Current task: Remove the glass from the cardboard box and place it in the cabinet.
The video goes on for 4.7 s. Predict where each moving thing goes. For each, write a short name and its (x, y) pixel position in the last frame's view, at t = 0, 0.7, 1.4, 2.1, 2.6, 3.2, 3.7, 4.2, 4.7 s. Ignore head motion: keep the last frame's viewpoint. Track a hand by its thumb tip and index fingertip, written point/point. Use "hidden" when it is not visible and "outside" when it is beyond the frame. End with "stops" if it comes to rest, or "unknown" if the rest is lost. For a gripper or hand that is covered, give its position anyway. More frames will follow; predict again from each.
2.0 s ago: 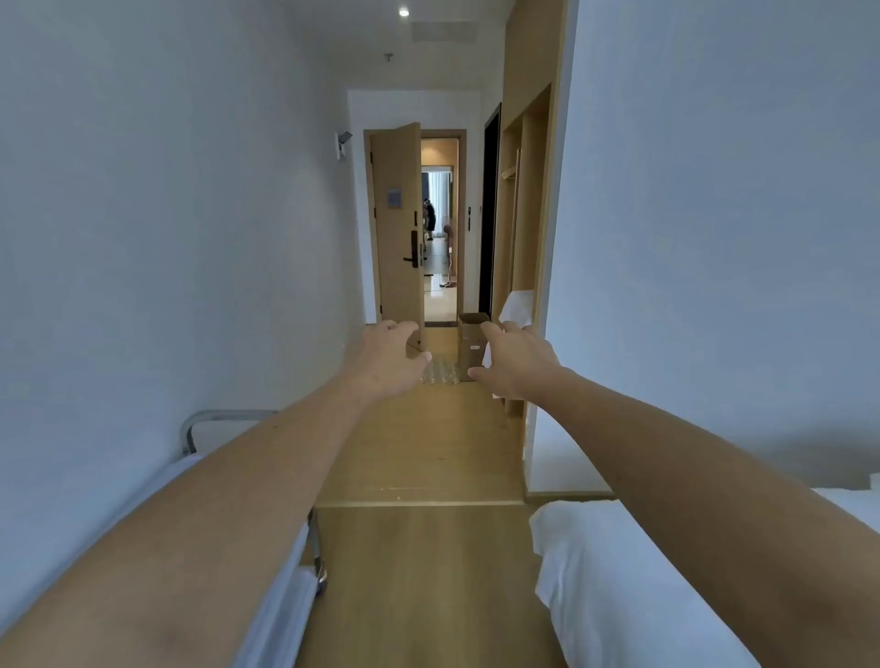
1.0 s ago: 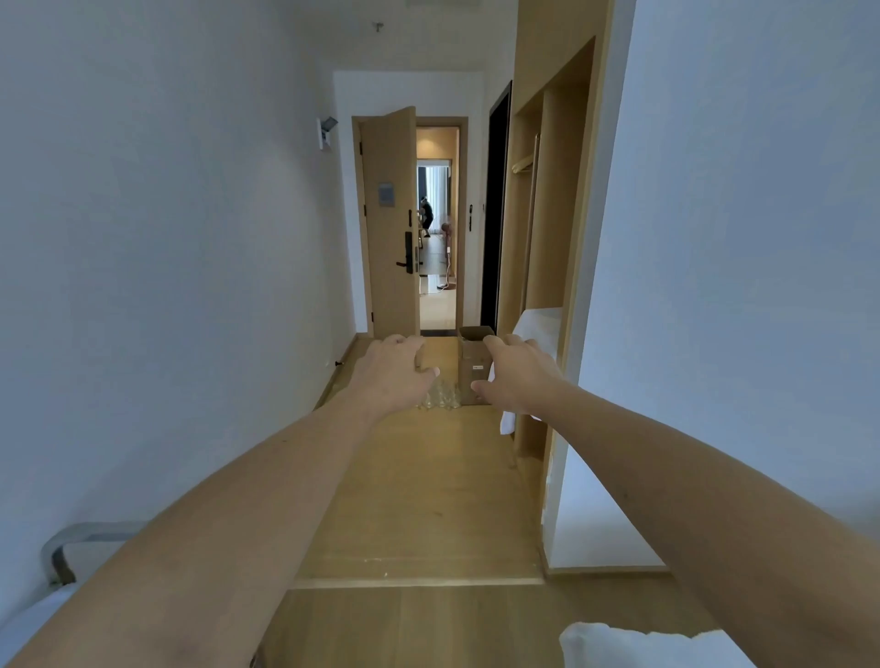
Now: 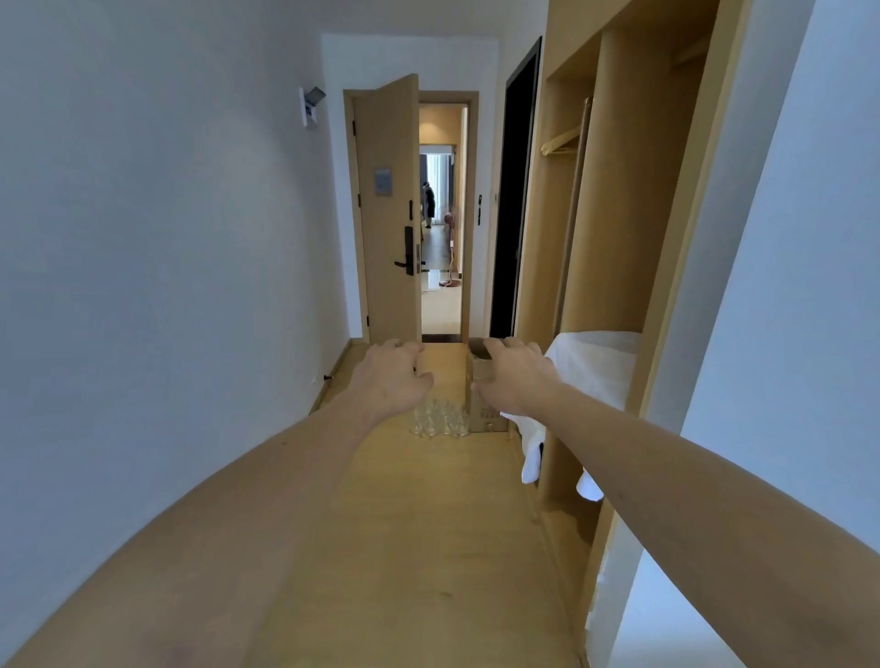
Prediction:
left hand: (432, 373)/(420, 343) (441, 321)/(432, 304) (419, 286)/(416, 275) (458, 265)/(453, 257) (462, 271)/(459, 263) (481, 277)/(483, 272) (509, 302)/(513, 300) (525, 331)/(530, 331) (525, 351)/(529, 354)
right hand: (478, 384)/(487, 347) (468, 331)/(477, 309) (439, 295)/(448, 284) (469, 274)/(476, 265) (472, 279)/(480, 271) (487, 288)/(498, 286) (518, 314)/(531, 316) (532, 344)/(544, 350) (527, 363)/(536, 370)

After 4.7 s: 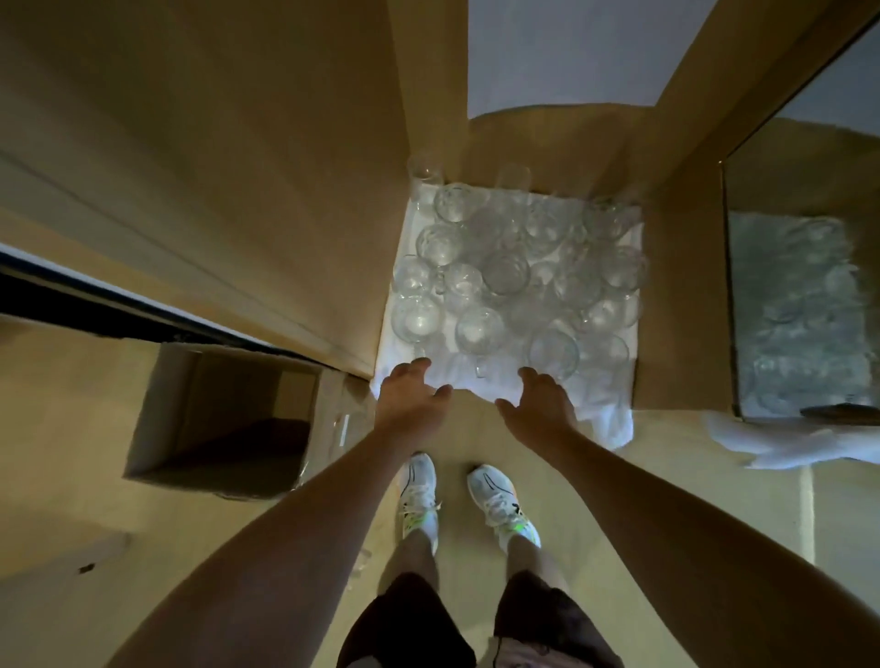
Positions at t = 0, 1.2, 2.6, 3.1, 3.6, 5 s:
dimpled glass mug with handle: (417, 320) (413, 323) (387, 315) (365, 335) hidden hidden
dimpled glass mug with handle: (480, 331) (478, 333) (520, 317) (690, 397) hidden hidden
left hand: (446, 383)/(427, 359) (427, 353)/(425, 355) (393, 341)/(403, 375) (341, 455)/(372, 509) unknown
right hand: (500, 397)/(520, 375) (464, 364)/(465, 372) (511, 339)/(515, 375) (691, 463)/(652, 503) unknown

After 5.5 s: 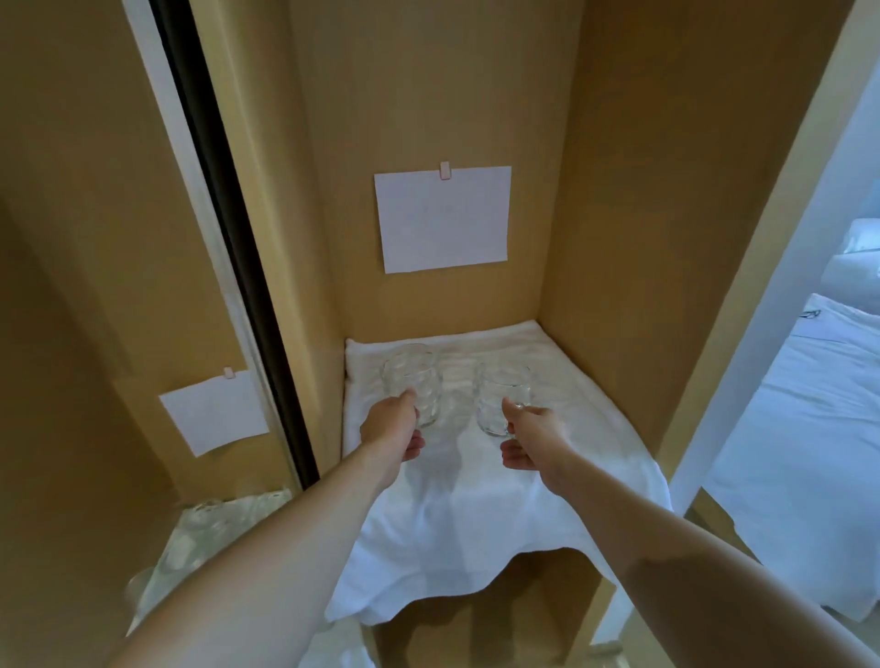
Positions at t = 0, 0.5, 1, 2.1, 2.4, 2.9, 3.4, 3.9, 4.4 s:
dimpled glass mug with handle: (411, 387) (417, 361) (407, 370) (409, 370) (398, 355) (377, 359) (389, 359) (387, 354) (383, 352)
dimpled glass mug with handle: (502, 395) (487, 357) (470, 361) (464, 361) (462, 362) (463, 357) (462, 354) (442, 342) (429, 343)
left hand: (407, 392)/(417, 414) (417, 368)/(427, 386) (412, 383)/(421, 398) (417, 385)/(415, 379) (420, 360)/(393, 356) (387, 368)/(386, 332) (401, 345)/(396, 320) (388, 349)/(389, 323) (388, 345)/(384, 321)
right hand: (504, 398)/(505, 426) (489, 362)/(492, 382) (470, 374)/(475, 388) (479, 378)/(467, 360) (468, 384)/(455, 358) (468, 373)/(457, 355) (463, 366)/(460, 357) (451, 346)/(435, 323) (425, 353)/(423, 314)

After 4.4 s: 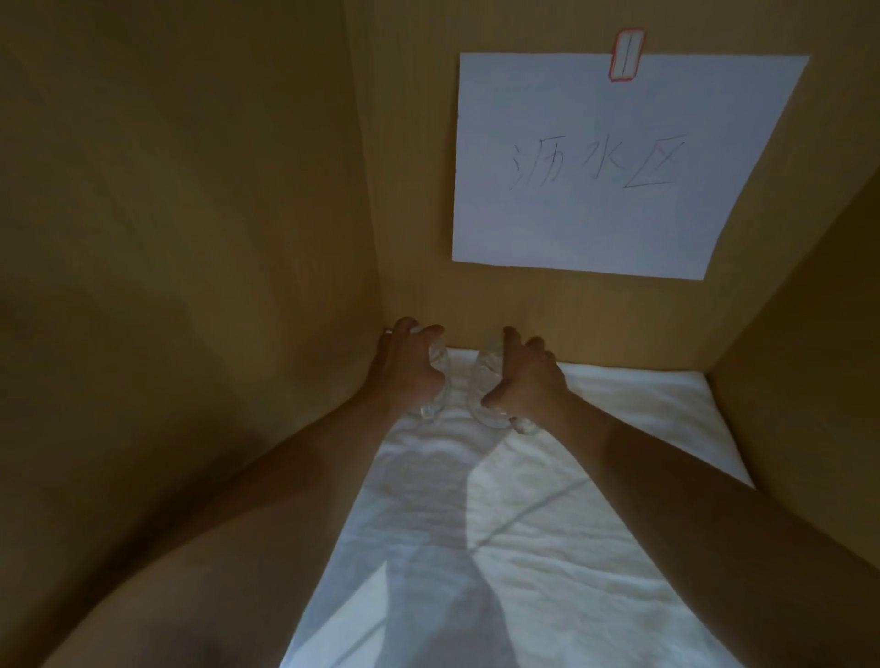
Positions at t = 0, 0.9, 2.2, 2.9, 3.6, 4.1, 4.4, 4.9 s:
dimpled glass mug with handle: (424, 379) (414, 358) (408, 382) (408, 382) (408, 382) (408, 382) hidden hidden
dimpled glass mug with handle: (499, 386) (473, 363) (473, 380) (473, 380) (473, 380) (473, 380) (473, 380) hidden
left hand: (430, 376)/(437, 328) (438, 350)/(427, 309) (463, 504)/(446, 419) outside outside outside outside outside/(106, 626)
right hand: (485, 403)/(504, 330) (454, 380)/(495, 314) (518, 548)/(578, 450) outside outside outside outside outside

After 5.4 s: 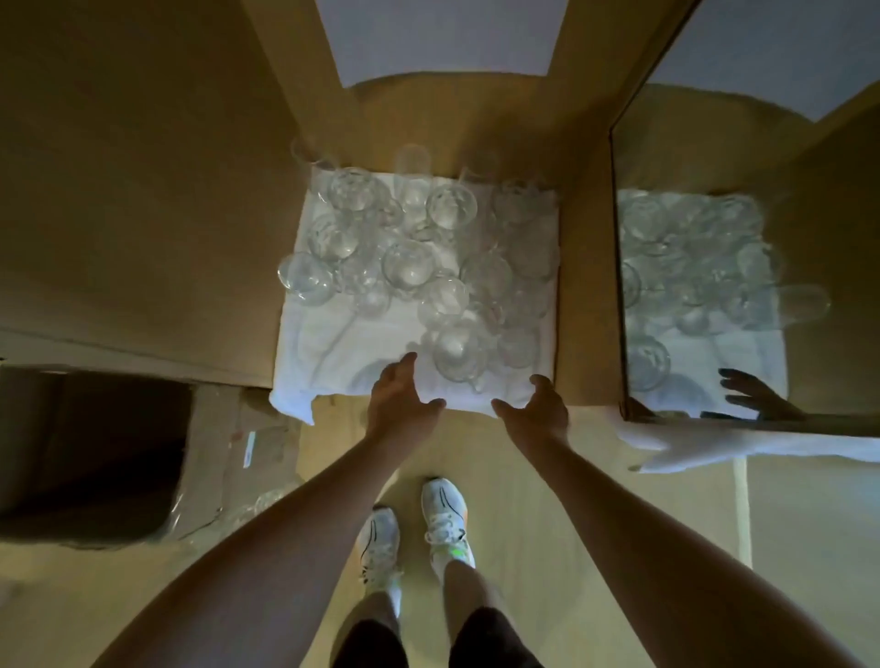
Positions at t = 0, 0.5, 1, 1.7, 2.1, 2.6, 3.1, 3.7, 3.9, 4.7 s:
dimpled glass mug with handle: (459, 353) (459, 353) (462, 356) (423, 363) (352, 318) hidden hidden hidden hidden hidden
tall clear glass tumbler: (518, 347) (518, 347) (518, 355) (504, 364) (482, 307) (595, 121) hidden hidden hidden hidden
left hand: (439, 398)/(413, 354) (456, 392)/(427, 336) (475, 381)/(449, 340) (445, 396)/(408, 352) (410, 356)/(327, 292) unknown
right hand: (495, 399)/(533, 375) (481, 370)/(532, 346) (484, 367)/(528, 344) (476, 370)/(525, 343) (438, 313)/(515, 267) unknown

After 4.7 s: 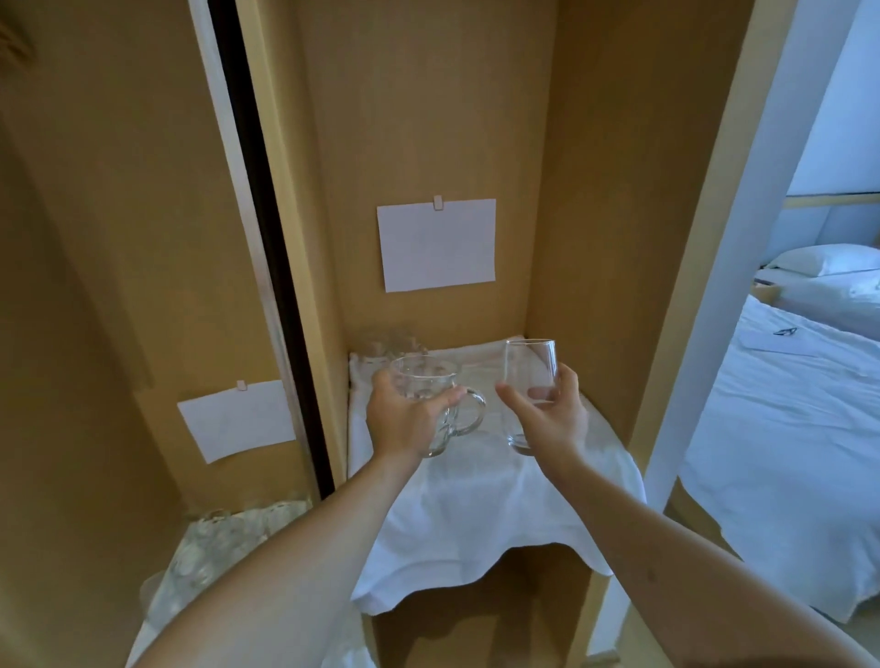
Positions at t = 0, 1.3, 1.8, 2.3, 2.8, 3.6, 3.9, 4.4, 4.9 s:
dimpled glass mug with handle: (425, 402) (437, 371) (445, 377) (461, 370) (466, 352) (457, 347) (446, 348) stops
tall clear glass tumbler: (529, 395) (484, 355) (496, 358) (511, 357) (510, 357) (505, 355) (501, 358) (498, 340) (499, 333)
left hand: (465, 389)/(416, 371) (458, 356)/(420, 358) (464, 373)/(429, 362) (468, 382)/(442, 357) (473, 351)/(457, 337) (467, 344)/(458, 325) (455, 340)/(445, 327) stops
right hand: (498, 381)/(547, 361) (466, 355)/(489, 342) (477, 361)/(500, 348) (490, 356)/(516, 351) (492, 354)/(515, 349) (489, 367)/(513, 343) (487, 369)/(509, 348) (479, 344)/(501, 330) (489, 351)/(488, 327)

